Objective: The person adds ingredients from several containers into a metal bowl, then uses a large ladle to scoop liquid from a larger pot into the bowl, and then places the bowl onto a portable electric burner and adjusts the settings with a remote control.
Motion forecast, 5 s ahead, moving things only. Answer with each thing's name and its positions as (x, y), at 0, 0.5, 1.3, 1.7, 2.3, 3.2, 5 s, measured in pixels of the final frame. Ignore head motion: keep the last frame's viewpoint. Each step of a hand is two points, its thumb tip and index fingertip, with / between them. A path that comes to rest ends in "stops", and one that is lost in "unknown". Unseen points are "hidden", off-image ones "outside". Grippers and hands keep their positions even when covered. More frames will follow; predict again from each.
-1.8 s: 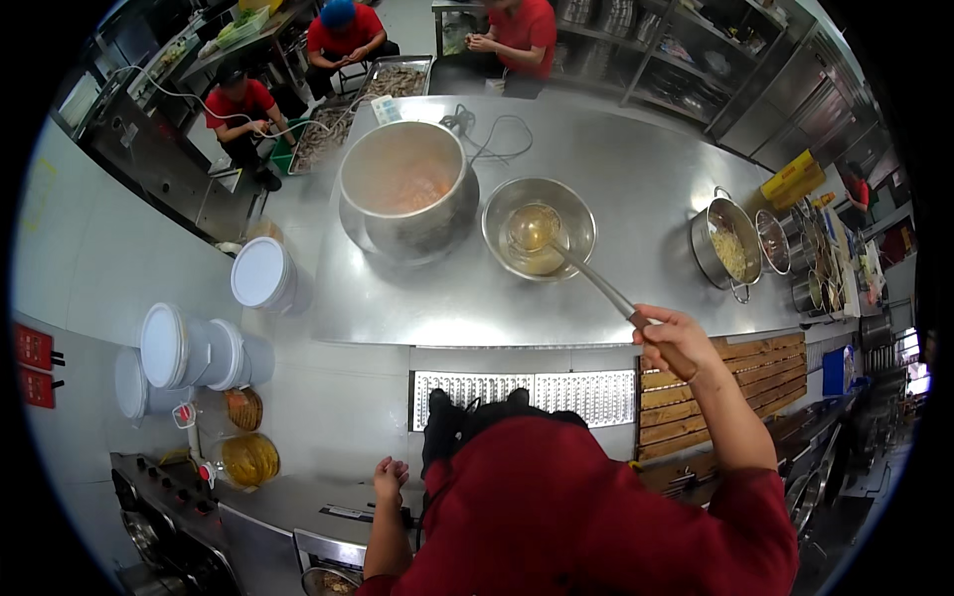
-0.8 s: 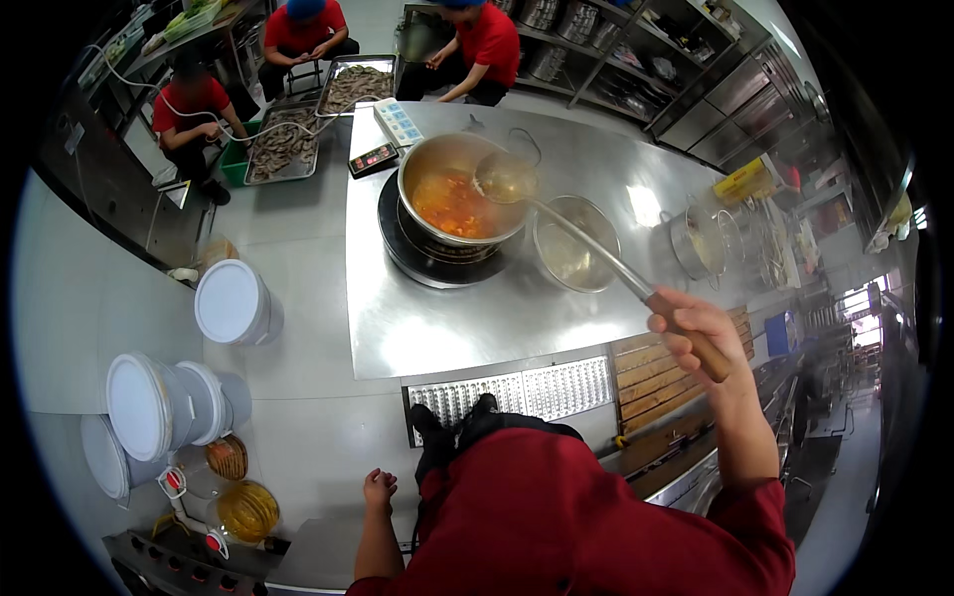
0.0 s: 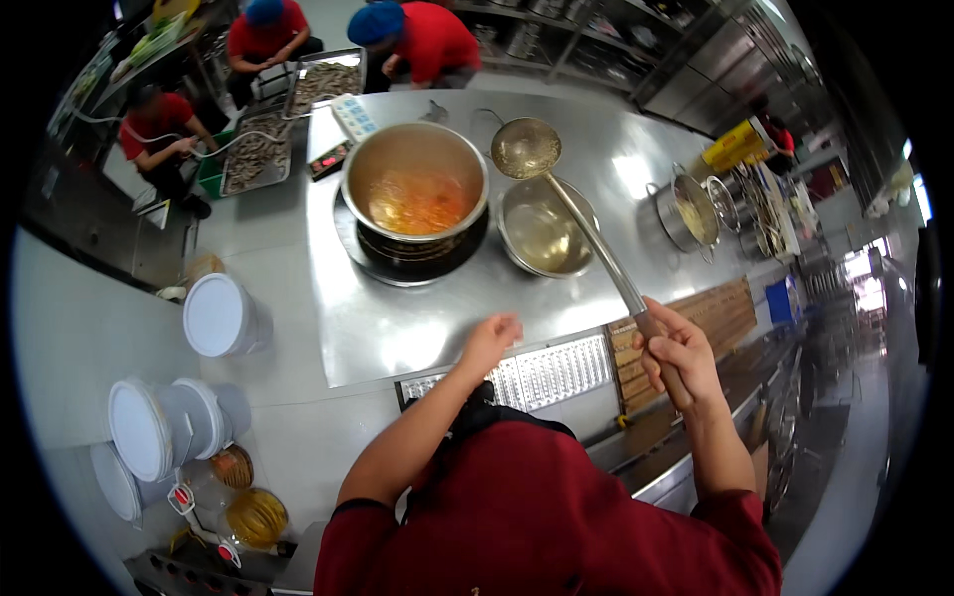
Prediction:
long steel ladle with wooden handle: (593, 238) (616, 275) (624, 291) (630, 287) (633, 244) (534, 186) (542, 238)
left hand: (513, 326)/(512, 314) (510, 260)/(500, 258) (515, 266)/(504, 265) (507, 269)/(492, 269) (504, 272)/(492, 268) (519, 332)/(513, 320) (518, 349)/(514, 336)
right hand: (649, 344)/(640, 299) (650, 349)/(648, 316) (670, 342)/(653, 322) (686, 342)/(668, 319) (720, 314)/(691, 284) (622, 308)/(609, 253) (595, 337)/(584, 287)

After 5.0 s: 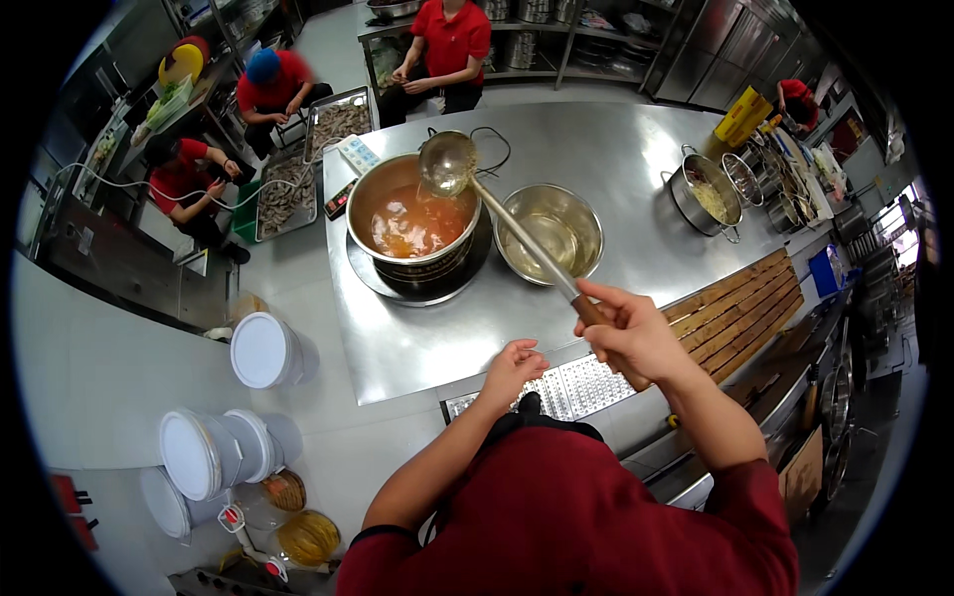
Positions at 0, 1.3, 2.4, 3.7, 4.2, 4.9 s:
long steel ladle with wooden handle: (529, 243) (814, 365) (842, 452) (848, 430) (853, 428) (858, 428)
left hand: (538, 355)/(535, 344) (740, 314)/(737, 311) (841, 315)/(839, 315) (835, 441)/(832, 445) stops
right hand: (593, 334)/(580, 285) (806, 392)/(799, 383) (833, 446)/(832, 449) (850, 415)/(843, 428) (855, 414)/(849, 423) (859, 415)/(854, 423)

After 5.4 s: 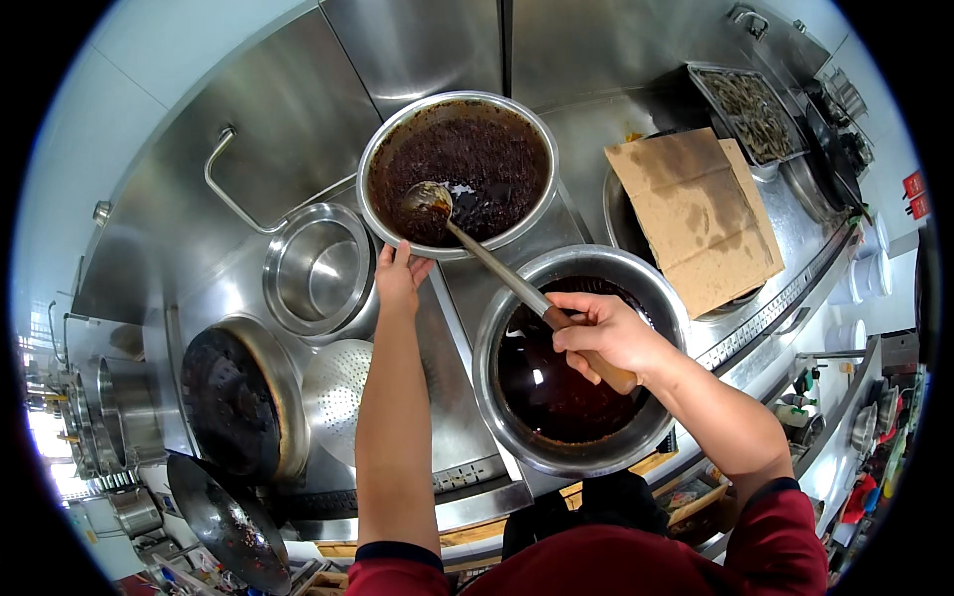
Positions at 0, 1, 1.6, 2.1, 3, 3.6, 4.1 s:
long steel ladle with wooden handle: (510, 279) (558, 260) (593, 247) (884, 371) hidden (890, 431) (891, 428)
left hand: (405, 243)/(405, 236) (374, 438)/(356, 417) (425, 493)/(406, 463) (621, 397)/(603, 355) (822, 316)/(816, 301) (864, 301)/(859, 291) (877, 323)/(873, 319)
right hand: (560, 337)/(543, 308) (594, 303)/(587, 300) (589, 288)/(594, 294) (861, 436)/(854, 404) unknown

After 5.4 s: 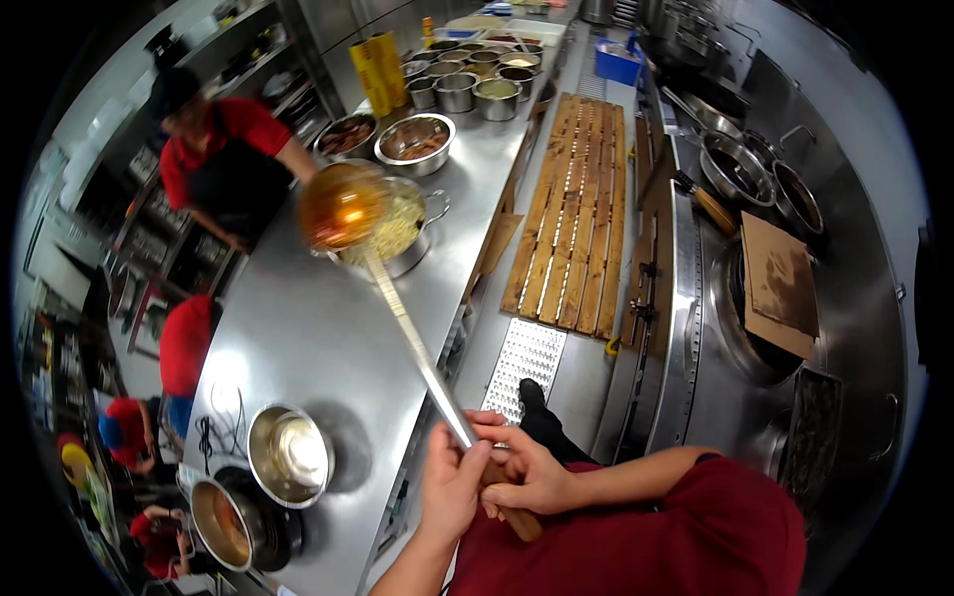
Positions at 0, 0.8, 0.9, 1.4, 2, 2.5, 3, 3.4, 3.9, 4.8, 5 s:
long steel ladle with wooden handle: (417, 352) (647, 119) (601, 107) (473, 84) (553, 76) (495, 81) (503, 79) (509, 92) (507, 92) (506, 74) (505, 71)
steel serving spoon: hidden hidden hidden (409, 62) (409, 62) (409, 62) (409, 62) (406, 78) (432, 63) (485, 38) (488, 40)
steel serving spoon with slotted handle end: hidden hidden hidden (497, 47) (490, 63) (486, 74) (491, 92) stops
left hand: (482, 443)/(475, 417) (639, 143)/(643, 148) (594, 128)/(598, 131) (484, 95)/(480, 104) (539, 77)/(528, 96) (546, 69)/(537, 83) (560, 51)/(562, 65) (573, 53)/(571, 58) (564, 57)/(559, 70) (559, 49)/(556, 61) (556, 48)/(555, 58)
right hand: (486, 495)/(469, 430) (643, 208)/(641, 208) (635, 188)/(632, 188) (576, 74)/(573, 80) (494, 69)/(492, 78) (499, 67)/(495, 72) (441, 59)/(436, 61) (385, 70)/(378, 65) (430, 60)/(427, 62) (501, 43)/(494, 41) (502, 47)/(494, 43)

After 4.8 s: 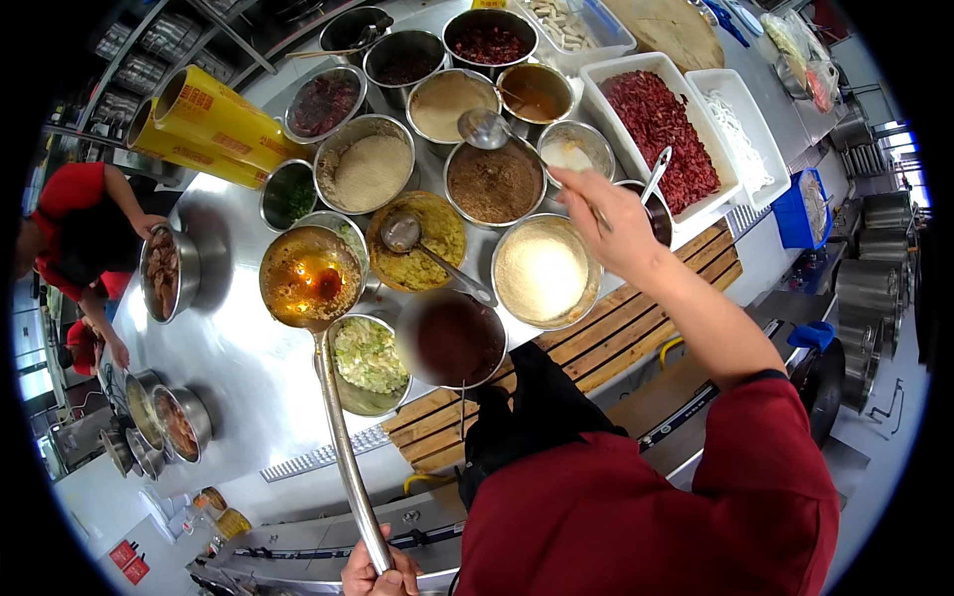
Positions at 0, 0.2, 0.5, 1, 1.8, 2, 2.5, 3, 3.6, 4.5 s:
long steel ladle with wooden handle: (338, 432) (345, 422) (354, 401) (395, 361) (387, 382) (412, 367) (422, 362) (441, 358) (401, 409) (449, 403)
steel serving spoon: (522, 152) (521, 166) (470, 124) (487, 127) (525, 187) (557, 196) (598, 175) (645, 272) (594, 307) (608, 280)
left hand: (395, 575)/(389, 552) (400, 568)/(394, 550) (409, 554)/(404, 541) (430, 491)/(414, 447) (420, 505)/(405, 460) (433, 498)/(421, 450) (439, 501)/(425, 455) (444, 513)/(438, 460) (420, 543)/(406, 494) (444, 527)/(440, 479)
right hand: (561, 196)/(548, 171) (549, 209)/(539, 182) (475, 153)/(471, 139) (523, 159)/(512, 139) (540, 220)/(535, 201) (593, 239)/(587, 214) (610, 211)/(608, 196) (660, 316)/(660, 292) (627, 316)/(610, 306) (645, 330)/(632, 307)

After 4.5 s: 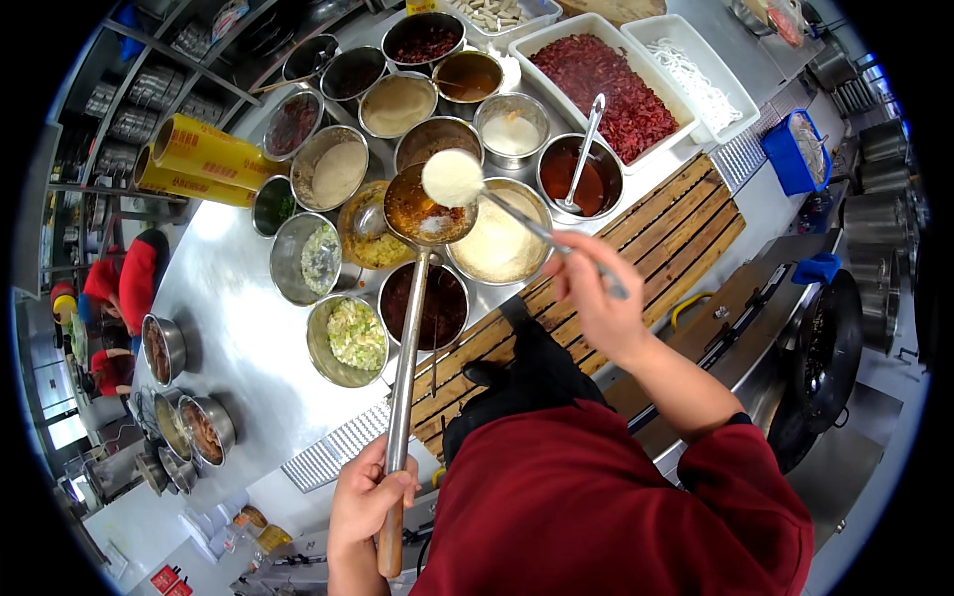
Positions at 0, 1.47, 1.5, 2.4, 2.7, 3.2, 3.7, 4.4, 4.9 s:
long steel ladle with wooden handle: (407, 358) (380, 276) (383, 268) (380, 212) (327, 313) (268, 493) (210, 558) (146, 487) (148, 487)
steel serving spoon: (516, 216) (442, 183) (442, 183) (442, 183) (442, 183) hidden hidden hidden hidden
small thin sauce spoon: (444, 82) (487, 71) (488, 68) (484, 68) hidden hidden hidden hidden hidden
left hand: (409, 477)/(408, 433) (394, 403)/(392, 361) (396, 394)/(394, 352) (381, 318)/(384, 286) (364, 442)/(362, 393) (315, 517)/(306, 488) (269, 558)/(264, 538) (253, 545)/(256, 536) (223, 498)/(227, 484)
right hand: (572, 261)/(554, 240) (510, 56)/(505, 68) (515, 56)/(508, 67) (512, 71)/(503, 74) (479, 139)/(477, 113) (353, 559)/(355, 548) (233, 567)/(238, 561) (156, 481)/(157, 481) (154, 487)/(155, 485)

